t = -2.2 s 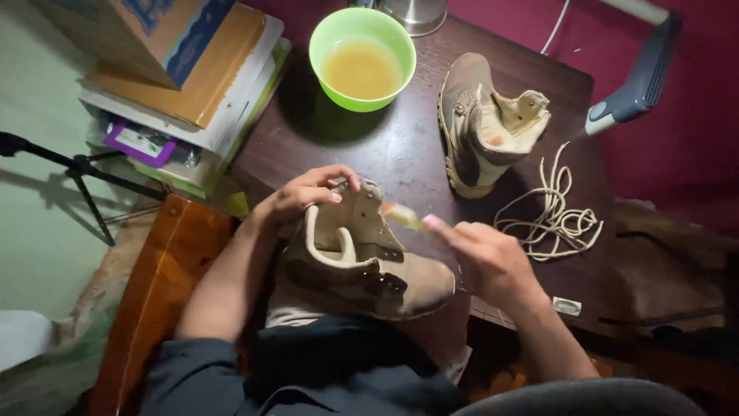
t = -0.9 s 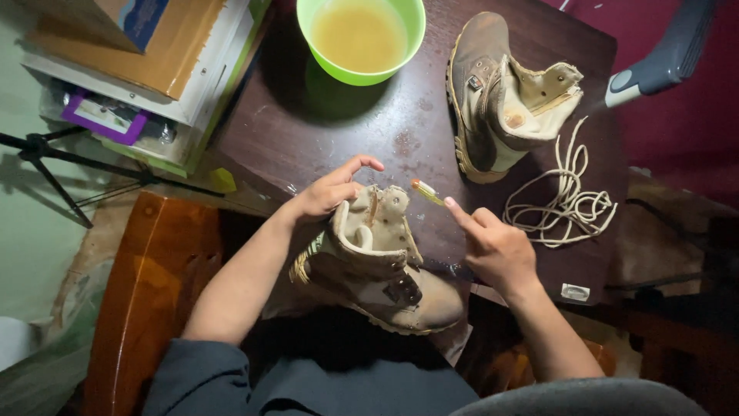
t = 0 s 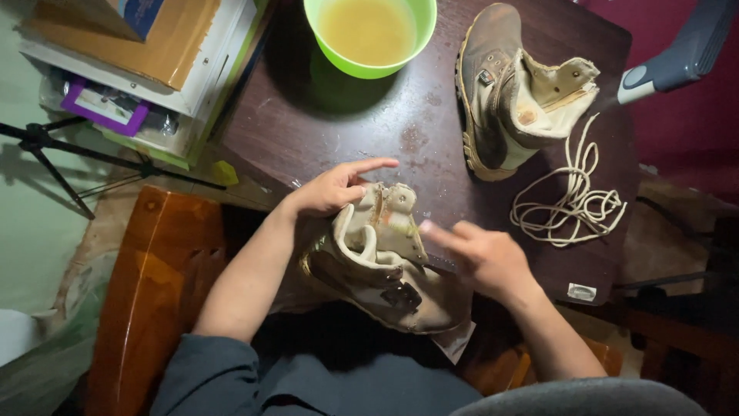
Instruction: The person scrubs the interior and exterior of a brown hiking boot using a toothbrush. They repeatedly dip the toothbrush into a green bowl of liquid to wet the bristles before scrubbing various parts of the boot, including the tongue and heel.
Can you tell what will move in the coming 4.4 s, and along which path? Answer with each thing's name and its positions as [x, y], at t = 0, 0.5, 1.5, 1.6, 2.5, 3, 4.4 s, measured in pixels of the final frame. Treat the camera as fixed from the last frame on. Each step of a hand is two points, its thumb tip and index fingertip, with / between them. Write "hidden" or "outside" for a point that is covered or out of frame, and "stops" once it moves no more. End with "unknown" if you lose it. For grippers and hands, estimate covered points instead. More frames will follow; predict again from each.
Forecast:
yellow toothbrush: [413, 229] [433, 203] [437, 254] [420, 217] [431, 216] [425, 200] [419, 219]
left hand: [355, 196]/[390, 165] [358, 195]/[382, 145] [359, 193]/[381, 146] [358, 192]/[379, 146] [361, 194]/[379, 144] [360, 194]/[376, 140] [357, 190]/[365, 137]
right hand: [461, 253]/[421, 228] [485, 255]/[449, 208] [485, 252]/[447, 250] [459, 226]/[416, 211] [477, 223]/[448, 221] [471, 230]/[429, 199] [463, 247]/[430, 217]

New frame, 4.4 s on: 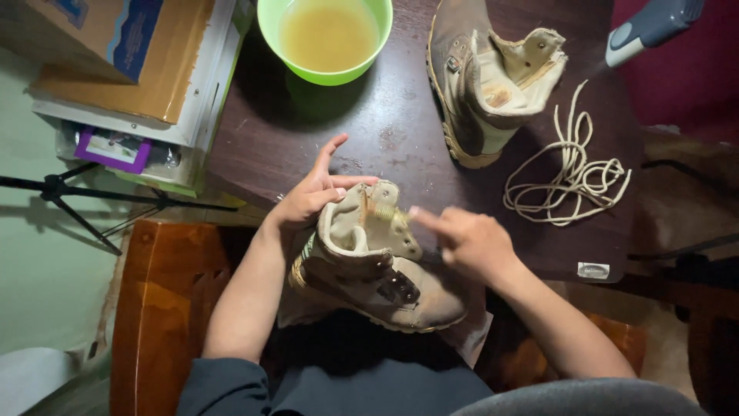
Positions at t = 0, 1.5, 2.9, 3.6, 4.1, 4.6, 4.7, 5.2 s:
brown hiking boot: [374, 269] [376, 268] [403, 245] [385, 306] [384, 297] [374, 245] stops
yellow toothbrush: [401, 216] [435, 228] [513, 190] [439, 243] [501, 201] [516, 189] [510, 189] [459, 197]
left hand: [339, 195]/[340, 142] [343, 195]/[342, 137] [368, 202]/[371, 141] [386, 222]/[413, 222] [345, 190]/[414, 205] [237, 211]/[297, 155] [238, 227]/[296, 167] [257, 266]/[300, 186]
right hand: [451, 239]/[410, 213] [487, 248]/[447, 231] [448, 246]/[475, 192] [492, 250]/[453, 240] [462, 255]/[458, 178] [469, 236]/[477, 176] [479, 231]/[490, 174] [518, 230]/[480, 204]

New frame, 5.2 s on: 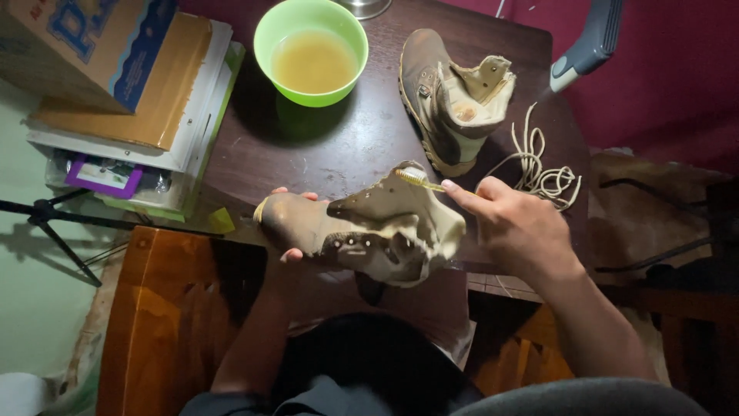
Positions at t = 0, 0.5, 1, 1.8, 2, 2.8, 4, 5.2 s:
brown hiking boot: [360, 231] [365, 248] [365, 251] [365, 254] [352, 248] [348, 233] [346, 230] [357, 225]
yellow toothbrush: [430, 185] [423, 138] [421, 171] [397, 173] [366, 209] [356, 190] [345, 203] [379, 151]
left hand: [253, 255]/[292, 184] [279, 329]/[281, 242] [297, 273]/[260, 197] [340, 205]/[327, 215] [343, 197]/[332, 213] [341, 183]/[325, 200] stops
right hand: [479, 210]/[447, 190] [431, 209]/[429, 143] [434, 229]/[436, 164] [407, 224]/[421, 154] [418, 233]/[379, 203] [409, 200]/[364, 184] [388, 194]/[352, 192] [434, 183]/[386, 167]

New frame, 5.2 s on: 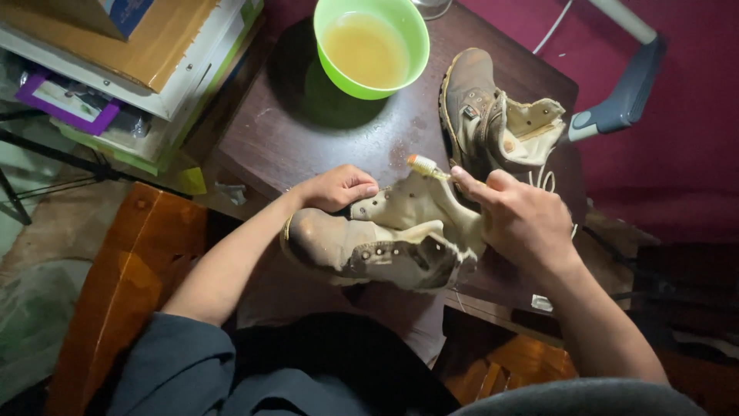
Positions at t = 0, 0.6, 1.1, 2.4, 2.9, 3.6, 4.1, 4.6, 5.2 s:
brown hiking boot: [383, 237] [381, 243] [379, 250] [389, 242] [390, 241] [412, 235] [427, 248] [430, 247] [426, 240]
yellow toothbrush: [439, 173] [445, 203] [437, 229] [492, 205] [477, 204] [478, 183] [462, 234] [441, 214] [402, 232]
left hand: [379, 186]/[355, 200] [378, 195]/[353, 208] [378, 199]/[352, 210] [377, 192]/[357, 208] [373, 193]/[357, 209] [416, 243]/[393, 211] [396, 235]/[405, 205] [385, 235]/[401, 211] [382, 235]/[391, 209]
right hand: [487, 220]/[443, 191] [500, 231]/[451, 207] [477, 249]/[457, 236] [548, 242]/[503, 208] [521, 236]/[493, 206] [478, 199]/[473, 179] [461, 294]/[480, 246] [424, 289]/[453, 228] [407, 309]/[420, 249]

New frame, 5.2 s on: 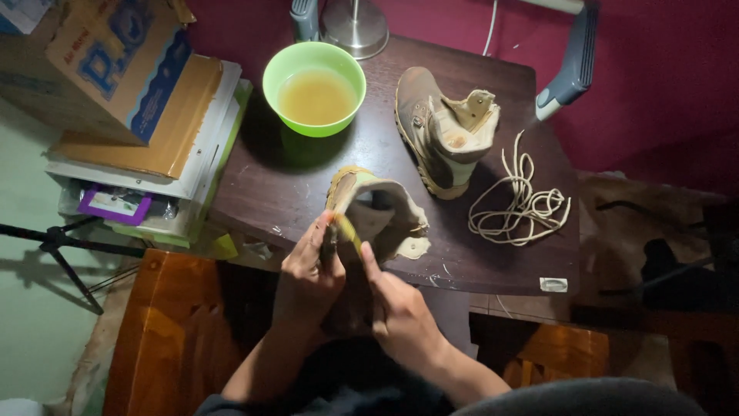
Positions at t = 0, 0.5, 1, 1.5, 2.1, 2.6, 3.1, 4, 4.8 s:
brown hiking boot: [369, 237] [363, 239] [367, 242] [363, 241] [345, 255] [339, 255] [345, 249] [390, 237] [404, 229]
yellow toothbrush: [351, 236] [339, 250] [342, 250] [341, 228] [319, 236] [324, 230] [315, 235] [405, 190] [372, 224]
left hand: [330, 241]/[328, 216] [317, 242]/[319, 218] [322, 236]/[323, 219] [330, 233]/[320, 218] [357, 281]/[287, 234] [356, 258]/[292, 214] [352, 256]/[299, 233] [364, 267]/[337, 184] [396, 267]/[350, 227]
right hand: [376, 306]/[367, 247] [376, 314]/[356, 260] [375, 308]/[354, 261] [369, 297]/[351, 241] [363, 268]/[335, 243] [358, 275]/[334, 236] [360, 280]/[327, 241] [450, 252]/[415, 200] [413, 294]/[383, 234]

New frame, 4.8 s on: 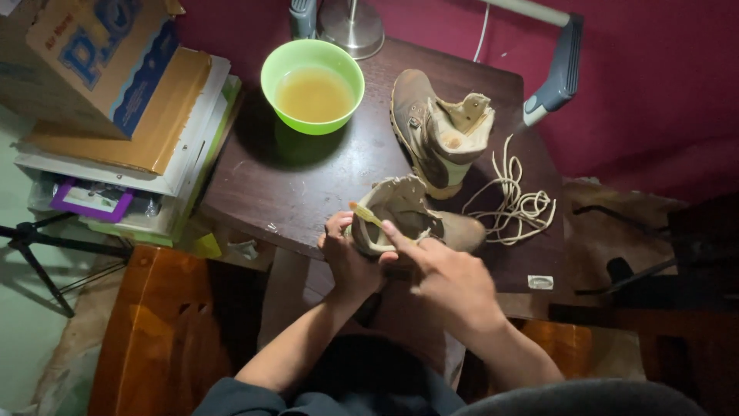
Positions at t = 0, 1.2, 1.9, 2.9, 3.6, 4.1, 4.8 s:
brown hiking boot: [404, 225] [407, 223] [408, 228] [417, 250] [352, 226] [342, 228] [343, 231]
yellow toothbrush: [374, 220] [413, 193] [391, 218] [450, 201] [396, 242] [345, 239] [369, 192]
left hand: [396, 263]/[350, 223] [412, 265]/[363, 203] [408, 260]/[361, 221] [410, 294]/[386, 245] [331, 270]/[354, 283] [306, 275]/[318, 282] [322, 286]/[326, 280]
right hand: [415, 289]/[385, 230] [440, 246]/[420, 202] [433, 289]/[405, 232] [475, 266]/[463, 215] [452, 299]/[408, 245] [397, 260]/[357, 241] [413, 232]/[380, 200]

